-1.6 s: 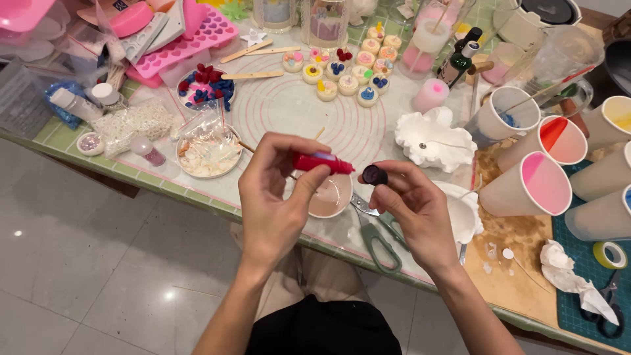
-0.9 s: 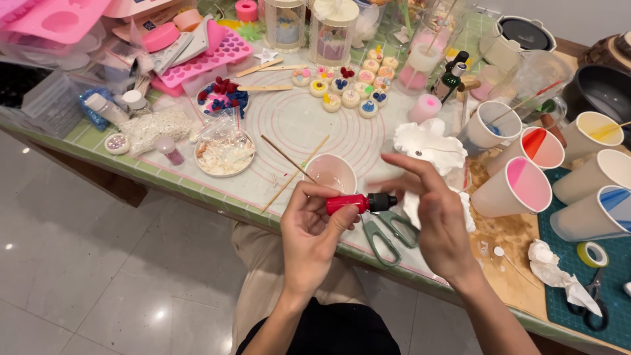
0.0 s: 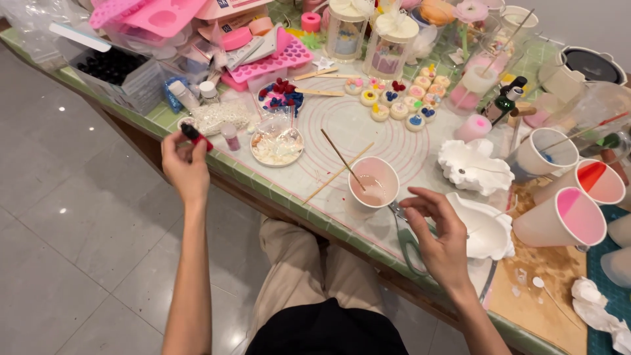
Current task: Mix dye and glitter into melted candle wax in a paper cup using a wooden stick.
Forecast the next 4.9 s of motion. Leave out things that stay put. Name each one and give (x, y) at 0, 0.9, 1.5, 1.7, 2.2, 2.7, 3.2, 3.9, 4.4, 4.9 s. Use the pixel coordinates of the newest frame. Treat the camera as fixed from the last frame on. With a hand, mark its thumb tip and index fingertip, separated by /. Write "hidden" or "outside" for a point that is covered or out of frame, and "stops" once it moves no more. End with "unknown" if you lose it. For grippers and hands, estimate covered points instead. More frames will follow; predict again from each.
red dye bottle: (201, 142) (213, 136) stops
black bottle cap: (189, 131) (206, 124) stops
wooden stirring stick: (343, 160) (343, 160) (377, 163) (384, 160) (375, 146) (368, 152) (363, 150) (378, 151) (378, 151) (374, 155)
left hand: (203, 142)/(188, 133) (314, 157)/(302, 131) (392, 149)/(383, 151) (400, 152)/(391, 155) (389, 144)/(381, 147) (380, 139)/(372, 142) (375, 138)/(367, 142) (388, 146)/(379, 145) (384, 141)/(378, 141) (383, 143)/(376, 146)
right hand: (408, 214)/(412, 191) (356, 213)/(408, 156) (363, 219)/(398, 161) (367, 219)/(386, 171) (370, 219)/(385, 173) (371, 216)/(382, 174) (371, 218)/(380, 177) (370, 219)/(381, 177) (371, 217)/(382, 176) (375, 214)/(387, 174)

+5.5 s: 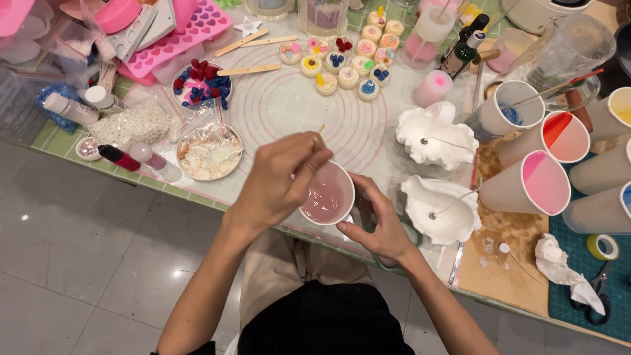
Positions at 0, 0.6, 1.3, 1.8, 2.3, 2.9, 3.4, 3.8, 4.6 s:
red dye bottle: (127, 162) (127, 162) (127, 162) (127, 162) (127, 162) (127, 162) (127, 162) (127, 162) (266, 187)
black bottle cap: (109, 153) (109, 153) (109, 153) (109, 153) (109, 153) (109, 153) (109, 153) (109, 153) (293, 182)
wooden stirring stick: (314, 168) (318, 169) (333, 185) (309, 160) (317, 163) (303, 154) (299, 138) stops
left hand: (328, 159)/(324, 161) (324, 161)/(319, 172) (333, 160)/(327, 168) (314, 149)/(310, 166) (324, 157)/(316, 167) (310, 156)/(302, 158) (258, 159)/(242, 122) (148, 173)/(99, 164) (269, 196)/(261, 162)
right hand: (340, 226)/(345, 176) (341, 225)/(345, 176) (338, 221)/(344, 173) (337, 222)/(342, 176) (344, 223)/(346, 178) (344, 225)/(346, 176) (350, 222)/(355, 173) (388, 191)/(380, 156) (316, 198)/(320, 158)

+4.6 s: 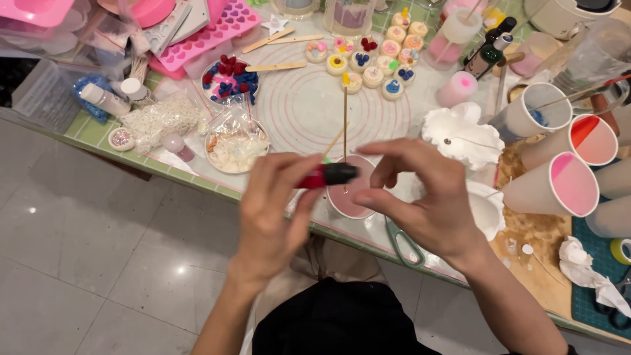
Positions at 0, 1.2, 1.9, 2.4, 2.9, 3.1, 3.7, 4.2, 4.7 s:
red dye bottle: (311, 178) (341, 190) (332, 158) (356, 159) (351, 155) (345, 153) (350, 163) (360, 161) (406, 158)
black bottle cap: (340, 174) (381, 187) (423, 166) (414, 176) (410, 176) (411, 174) (389, 172) (406, 158) (448, 145)
left hand: (312, 187)/(311, 154) (337, 167)/(351, 186) (337, 160)/(341, 148) (372, 175)/(364, 157) (365, 168)/(360, 157) (355, 158)/(355, 153) (349, 165)/(355, 152) (362, 170)/(362, 149) (383, 159)/(370, 137)
right hand: (360, 190)/(366, 151) (378, 209)/(375, 186) (412, 178)/(422, 163) (403, 186)/(412, 168) (397, 190)/(406, 168) (397, 189)/(404, 162) (383, 187)/(386, 159) (422, 166)/(398, 130) (427, 157)/(424, 134)

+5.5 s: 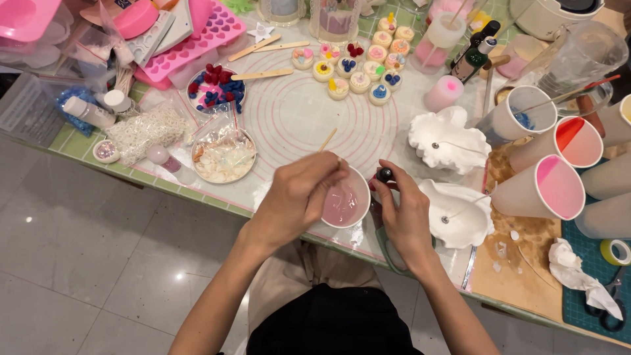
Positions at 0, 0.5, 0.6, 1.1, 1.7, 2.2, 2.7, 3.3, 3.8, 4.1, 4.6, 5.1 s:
wooden stirring stick: (336, 180) (331, 185) (337, 188) (323, 175) (334, 180) (330, 170) (326, 167) (337, 175) (343, 184) (330, 173) (321, 150) (338, 162)
left hand: (342, 181)/(338, 178) (328, 179)/(326, 174) (334, 195)/(337, 189) (322, 178)/(322, 172) (335, 187)/(333, 180) (321, 182)/(331, 173) (323, 163)/(325, 161) (334, 184)/(336, 175) (337, 194)/(345, 177) (331, 182)/(331, 172) (320, 151)/(316, 150) (338, 163)/(336, 153)

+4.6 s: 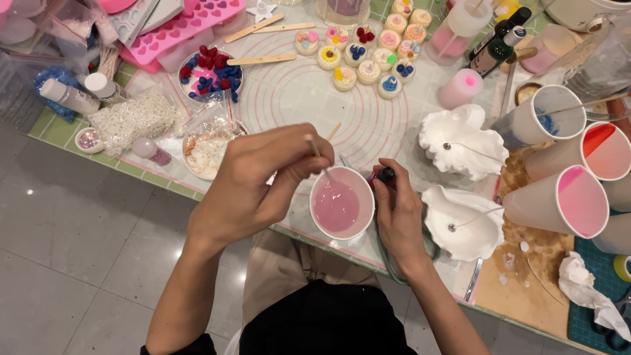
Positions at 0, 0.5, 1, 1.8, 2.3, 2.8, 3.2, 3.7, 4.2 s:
wooden stirring stick: (321, 163) (340, 174) (343, 195) (340, 170) (339, 156) (320, 142) (283, 135) (336, 170) (353, 196)
left hand: (321, 161)/(316, 160) (341, 173)/(339, 162) (339, 187)/(342, 176) (343, 193)/(350, 179) (348, 188)/(350, 175) (328, 155)/(324, 154) (278, 124)/(278, 134) (330, 181)/(333, 168) (343, 197)/(349, 187)

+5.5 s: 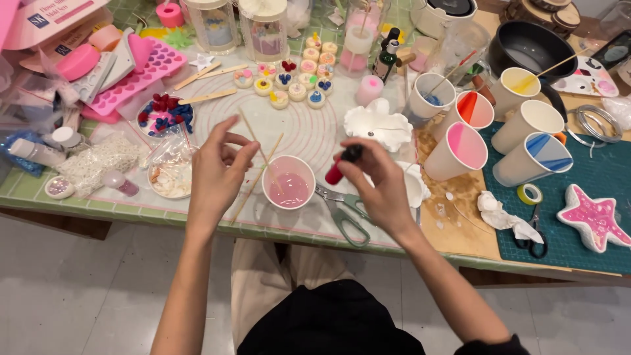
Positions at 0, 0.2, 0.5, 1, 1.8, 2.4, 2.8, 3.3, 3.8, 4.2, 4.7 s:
red dye bottle: (336, 173) (312, 158) (263, 160) (272, 154) (279, 154) (276, 152) (275, 153) (276, 152) (267, 151) (261, 170) (245, 183)
black bottle cap: (352, 153) (331, 132) (288, 137) (340, 130) (333, 147) (332, 156) (324, 155) (321, 158) (313, 156) (291, 165) (265, 171)
left hand: (256, 147)/(249, 125) (245, 152)/(225, 128) (274, 164)/(255, 144) (282, 163)/(281, 147) (296, 162)/(281, 158) (292, 159)/(283, 158) (290, 158)/(282, 157) (290, 159)/(281, 156) (268, 153)/(270, 144) (268, 179)/(264, 161) (249, 188)/(245, 172)
right hand: (341, 167)/(344, 145) (321, 146)/(324, 124) (278, 154)/(280, 133) (333, 142)/(330, 128) (327, 159)/(323, 146) (329, 165)/(325, 152) (325, 166)/(319, 149) (323, 169)/(317, 152) (314, 169)/(312, 150) (295, 161)/(300, 162) (270, 187)/(259, 159)

